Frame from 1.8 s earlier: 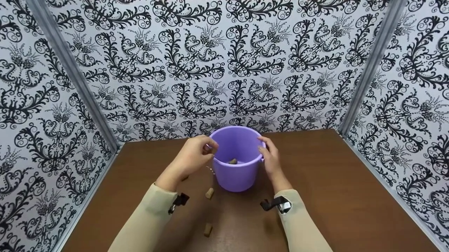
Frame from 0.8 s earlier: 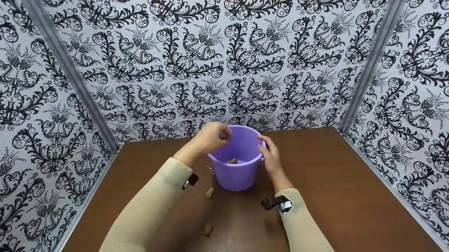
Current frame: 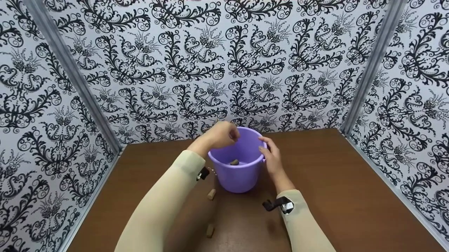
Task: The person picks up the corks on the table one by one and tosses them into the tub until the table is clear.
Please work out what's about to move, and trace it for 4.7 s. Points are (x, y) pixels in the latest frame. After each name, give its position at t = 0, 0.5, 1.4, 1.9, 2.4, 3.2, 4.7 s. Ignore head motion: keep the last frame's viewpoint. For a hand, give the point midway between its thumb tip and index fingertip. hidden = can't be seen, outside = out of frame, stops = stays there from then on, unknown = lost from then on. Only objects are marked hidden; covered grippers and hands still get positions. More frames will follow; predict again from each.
brown cork: (232, 135) (237, 145) (244, 163) stops
left hand: (237, 142) (242, 141) (223, 163) (213, 189) (214, 212) (216, 225) (212, 232)

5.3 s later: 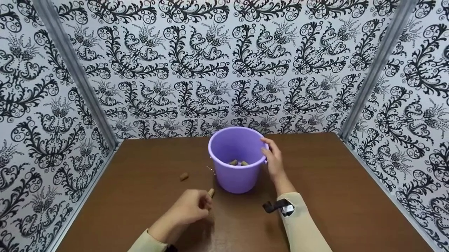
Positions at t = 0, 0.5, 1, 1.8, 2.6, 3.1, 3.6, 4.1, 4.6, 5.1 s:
brown cork: hidden (206, 192) (205, 179) (211, 161) (221, 146) (228, 144) (236, 146) hidden hidden hidden
left hand: (209, 210) (208, 197) (208, 184) (213, 165) (222, 151) (229, 148) (236, 150) (235, 150) (222, 154) (203, 162)

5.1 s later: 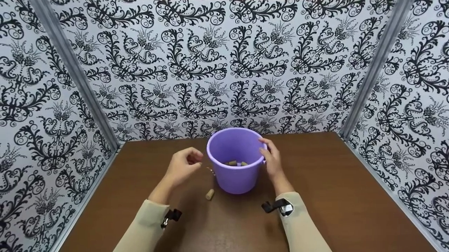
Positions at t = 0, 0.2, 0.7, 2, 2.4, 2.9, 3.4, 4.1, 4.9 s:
light tan cork: (210, 194) (210, 194) (210, 194) hidden (216, 195) (217, 196) (216, 195) (201, 175) (204, 159)
left hand: (202, 163) (203, 167) (210, 181) (215, 194) (217, 198) (217, 199) (217, 199) (204, 177) (205, 161)

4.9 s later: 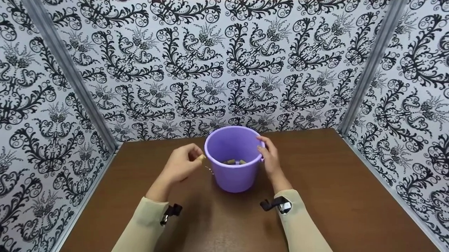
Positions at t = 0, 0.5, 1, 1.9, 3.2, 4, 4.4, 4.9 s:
light tan cork: (201, 158) (211, 148) (218, 145) (233, 142) hidden hidden hidden hidden
left hand: (203, 160) (213, 151) (220, 149) (235, 144) (225, 152) (192, 158) (187, 164) (186, 170)

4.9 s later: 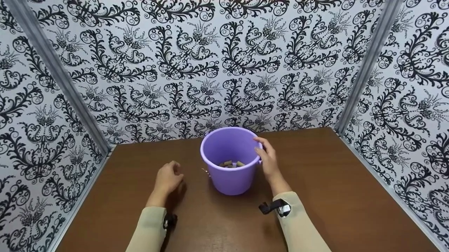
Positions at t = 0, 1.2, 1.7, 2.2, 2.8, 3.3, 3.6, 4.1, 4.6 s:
dark brown cork: hidden hidden hidden hidden hidden (175, 167) (176, 165) (178, 159) (188, 151)
left hand: (182, 173) (181, 184) (180, 185) (180, 185) (179, 182) (180, 174) (182, 170) (184, 163) (194, 155)

